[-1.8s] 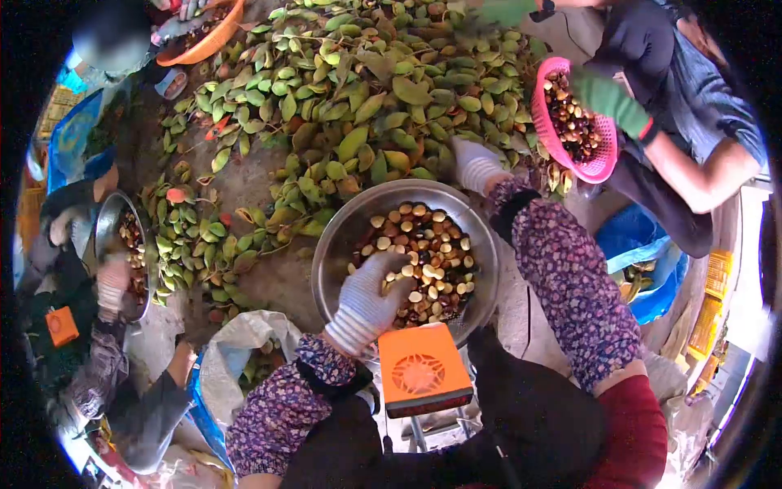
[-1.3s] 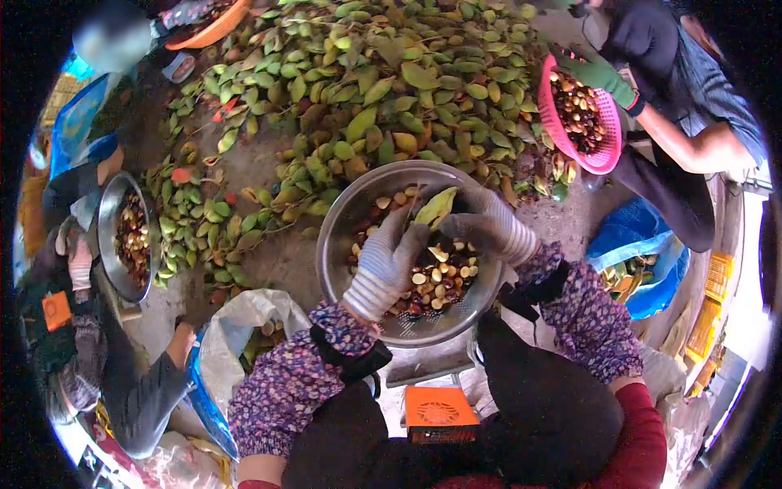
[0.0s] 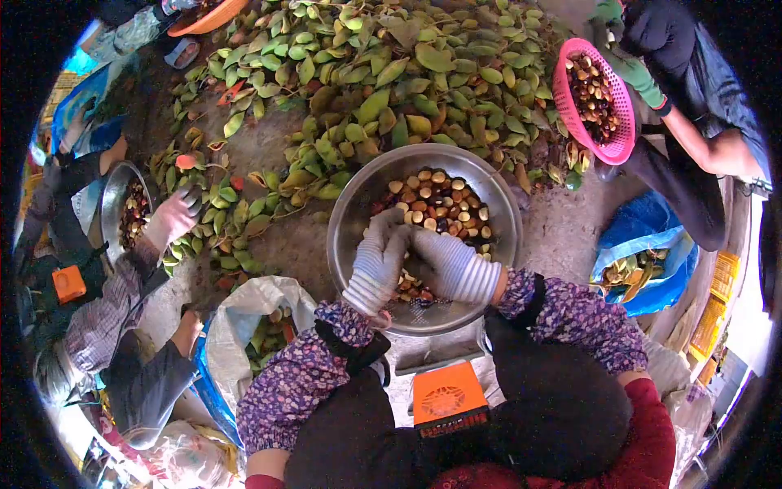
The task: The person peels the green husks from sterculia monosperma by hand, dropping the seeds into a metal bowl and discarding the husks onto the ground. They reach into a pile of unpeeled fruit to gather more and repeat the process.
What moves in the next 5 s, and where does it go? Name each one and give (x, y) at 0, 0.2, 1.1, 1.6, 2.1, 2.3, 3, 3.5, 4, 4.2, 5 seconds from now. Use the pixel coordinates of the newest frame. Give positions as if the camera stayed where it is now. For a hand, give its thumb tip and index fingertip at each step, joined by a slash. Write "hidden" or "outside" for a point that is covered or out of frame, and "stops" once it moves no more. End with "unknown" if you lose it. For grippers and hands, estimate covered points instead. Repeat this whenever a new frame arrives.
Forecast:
green sterculia pod: hidden hidden (392, 265) (378, 251) (393, 262) (390, 261) (383, 226) hidden hidden hidden hidden
orange-brown pods on a stem: hidden hidden hidden hidden (432, 116) (466, 97) (417, 228) (398, 213) (379, 233) (378, 232) (384, 239)
left hand: (397, 231)/(398, 217) (411, 243)/(419, 223) (380, 232)/(390, 233) (386, 204)/(391, 204) (403, 219)/(409, 217) (399, 217)/(405, 216) (410, 220)/(406, 191) (396, 229)/(399, 218) (394, 225)/(411, 209) (393, 229)/(407, 209) (411, 240)/(418, 238)
right hand: (417, 267)/(409, 244) (425, 267)/(423, 246) (444, 112)/(448, 106) (456, 135)/(457, 122) (427, 124)/(443, 115) (469, 110)/(467, 92) (447, 223)/(437, 206) (420, 250)/(428, 221) (414, 234)/(407, 232) (404, 249)/(404, 241) (419, 259)/(412, 249)

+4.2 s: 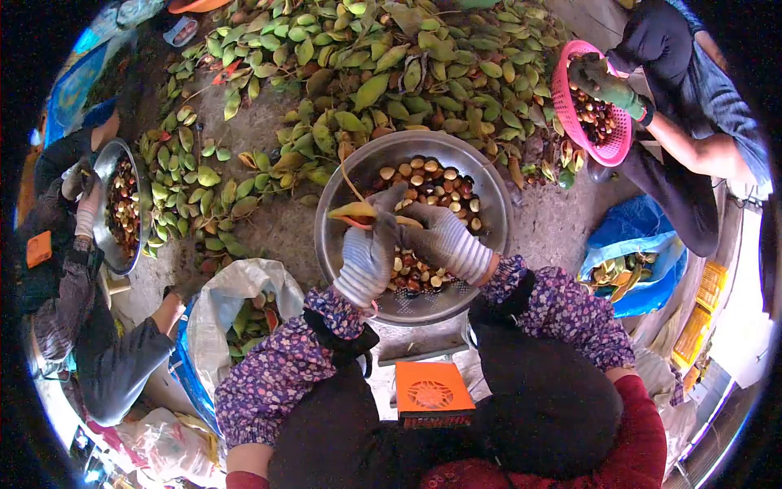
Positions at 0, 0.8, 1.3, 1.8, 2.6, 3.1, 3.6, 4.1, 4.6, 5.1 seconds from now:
orange-brown pods on a stem: (369, 215) (374, 223) (380, 227) (398, 255) (420, 249) (402, 256) (338, 268) hidden hidden hidden
left hand: (385, 212)/(400, 193) (403, 225)/(409, 224) (407, 232)/(398, 229) (408, 249)/(416, 250) (431, 284)/(411, 278) (413, 266)/(401, 235) (346, 286)/(337, 253) (241, 370)/(236, 370) (264, 388)/(260, 389) (348, 148)/(327, 155)
right hand: (395, 234)/(394, 226) (409, 245)/(402, 235) (435, 265)/(421, 245) (410, 233)/(401, 222) (422, 252)/(428, 238) (405, 254)/(402, 244) (426, 251)/(411, 230) (453, 230)/(453, 214) (459, 238)/(458, 216) (456, 231)/(457, 217)

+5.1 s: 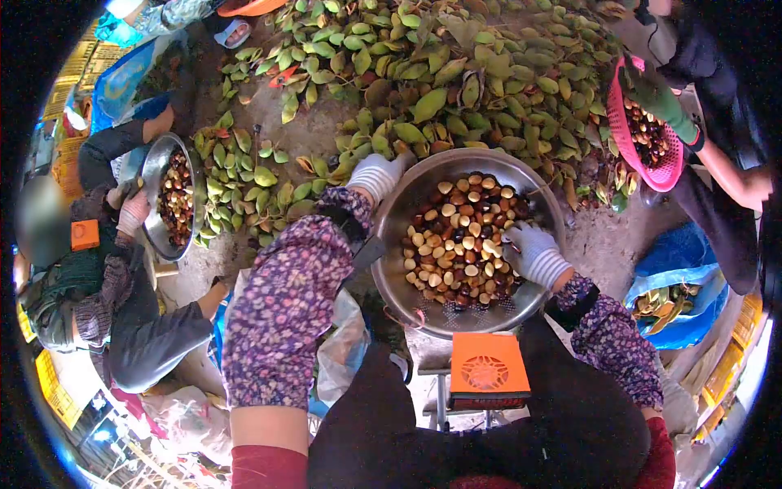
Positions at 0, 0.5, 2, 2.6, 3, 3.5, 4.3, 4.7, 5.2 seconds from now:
split brownish sterculia pod: (401, 150) (389, 149) (467, 228) hidden hidden hidden hidden hidden hidden
green sterculia pod: hidden hidden hidden (411, 125) (450, 184) (458, 232) (451, 243) (454, 245) (439, 250)
left hand: (406, 161)/(386, 166) (384, 151)/(383, 160) (455, 200)/(467, 199) (401, 132)/(394, 116) (436, 185)/(435, 171) (451, 228)/(450, 223) (428, 219)/(431, 224) (430, 235)/(427, 236) (432, 252)/(431, 237)
right hand: (508, 251)/(511, 237) (473, 212)/(476, 180) (476, 243)/(460, 218) (486, 238)/(478, 235) (479, 208)/(478, 197) (472, 233)/(464, 223) (461, 245)/(458, 231) (454, 259)/(451, 229) (447, 280)/(440, 261)

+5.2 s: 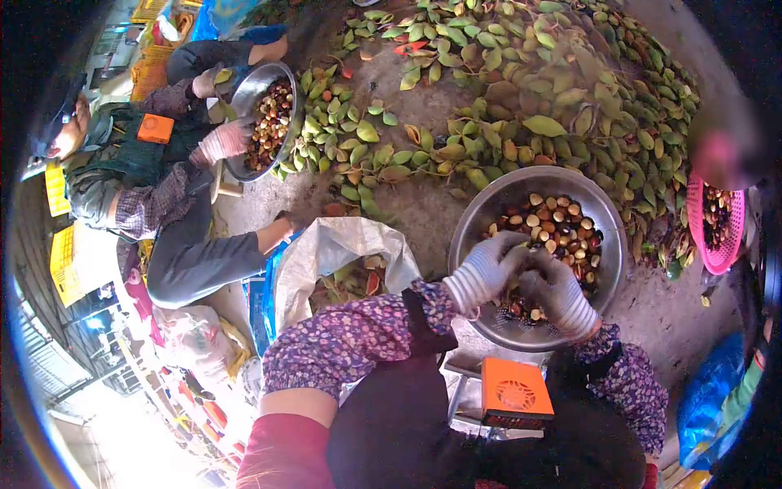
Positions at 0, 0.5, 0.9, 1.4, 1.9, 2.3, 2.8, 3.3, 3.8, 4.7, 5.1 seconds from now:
green sterculia pod: (525, 251) (383, 261) hidden hidden hidden hidden hidden hidden hidden hidden hidden
green pods on a stem: hidden hidden (401, 155) (490, 165) (547, 215) (559, 218) (547, 229) (533, 234) (536, 238) (531, 220) (539, 223)
left hand: (520, 250)/(521, 237) (378, 261)/(373, 245) (407, 168)/(403, 167) (470, 174)/(466, 149) (542, 219)/(541, 207) (532, 215)/(534, 216) (523, 221)/(523, 221) (518, 220)/(512, 235) (521, 229)/(519, 241) (522, 230)/(513, 235) (527, 238)/(521, 237)
right hand: (524, 280)/(523, 261) (574, 266)/(578, 253) (569, 264)/(571, 255) (551, 230)/(545, 215) (563, 216)/(558, 215) (556, 230)/(554, 216) (569, 238)/(574, 218) (536, 251)/(544, 215) (547, 246)/(554, 222) (533, 243)/(547, 221) (533, 249)/(535, 232)

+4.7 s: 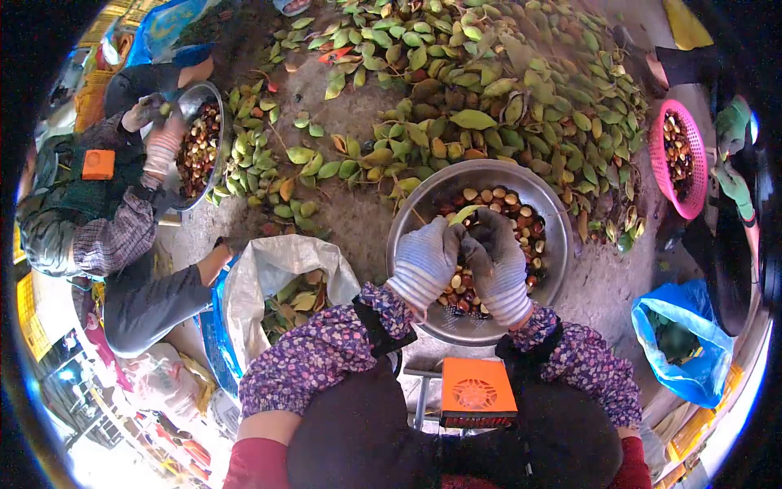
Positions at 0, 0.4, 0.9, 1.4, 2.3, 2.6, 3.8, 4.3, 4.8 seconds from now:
green pods on a stem: (463, 216) (473, 218) (466, 220) (457, 229) (451, 320) (494, 355) (464, 248) (472, 246) (469, 240)
left hand: (455, 229)/(446, 234) (461, 235)/(455, 235) (465, 234)/(468, 236) (463, 240)/(459, 247) (437, 326)/(449, 320) (479, 368)/(477, 369) (472, 276)/(472, 258) (470, 257)/(467, 244) (466, 246)/(465, 239)
right hand: (468, 240)/(480, 215) (469, 246)/(470, 228) (461, 253)/(476, 216) (454, 271)/(452, 243) (429, 276)/(437, 221) (447, 275)/(440, 254) (475, 254)/(477, 248) (483, 273)/(484, 239) (478, 255)/(484, 239)

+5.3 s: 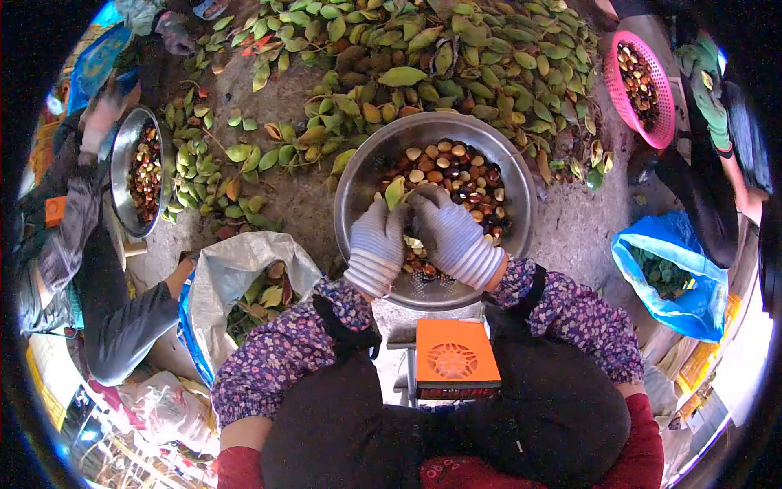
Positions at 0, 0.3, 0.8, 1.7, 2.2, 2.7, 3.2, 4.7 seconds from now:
green pods on a stem: (396, 196) (411, 205) (432, 231) (423, 249) (422, 260) (429, 291) (409, 229) hidden
left hand: (400, 205)/(394, 214) (406, 231)/(400, 218) (417, 232)/(421, 228) (416, 229)/(407, 228) (409, 253)/(413, 245) (423, 288)/(428, 287) (405, 257)/(394, 225) (281, 351)/(278, 349)
right hand: (420, 223)/(416, 202) (414, 221)/(414, 213) (438, 206)/(435, 201) (420, 215)/(422, 213) (428, 242)/(415, 218) (428, 279)/(418, 251) (467, 214)/(469, 188) (463, 252)/(447, 231)

